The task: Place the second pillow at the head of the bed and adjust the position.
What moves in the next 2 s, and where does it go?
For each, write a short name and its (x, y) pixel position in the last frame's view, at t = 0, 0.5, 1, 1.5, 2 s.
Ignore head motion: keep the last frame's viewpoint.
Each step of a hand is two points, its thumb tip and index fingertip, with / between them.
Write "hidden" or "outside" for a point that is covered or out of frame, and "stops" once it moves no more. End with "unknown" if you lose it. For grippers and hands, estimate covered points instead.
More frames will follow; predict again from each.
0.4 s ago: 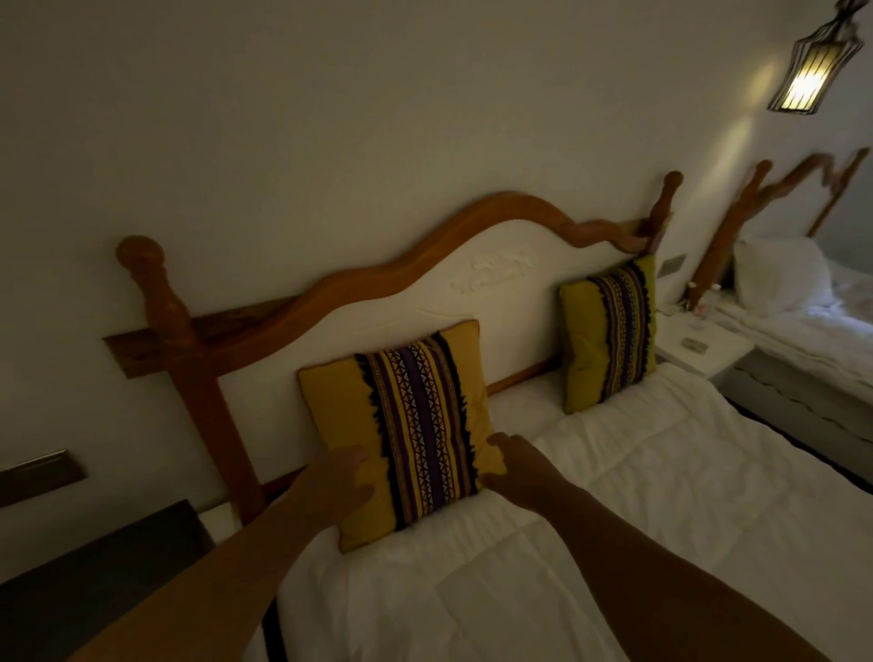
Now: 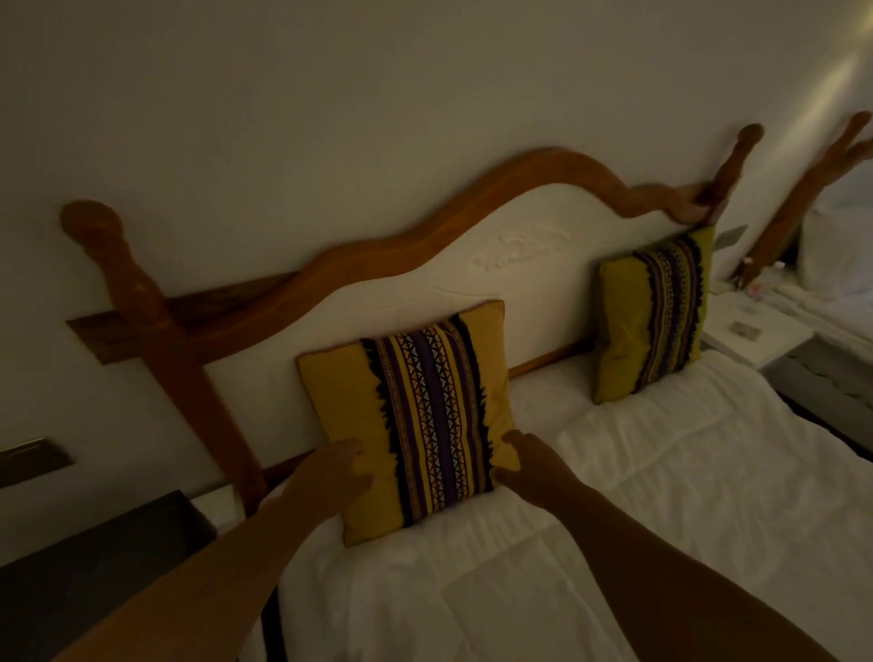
yellow pillow with patterned purple stripe: (416, 419) (416, 419) (418, 415) (384, 407) (364, 433)
left hand: (373, 473)/(361, 453) (367, 457)/(348, 447) (371, 449)/(335, 437) (335, 459)/(316, 436) (302, 466)/(292, 458)
right hand: (491, 469)/(503, 437) (490, 421)/(505, 396) (483, 395)/(501, 377) (456, 385)/(470, 361) (423, 413)/(448, 393)

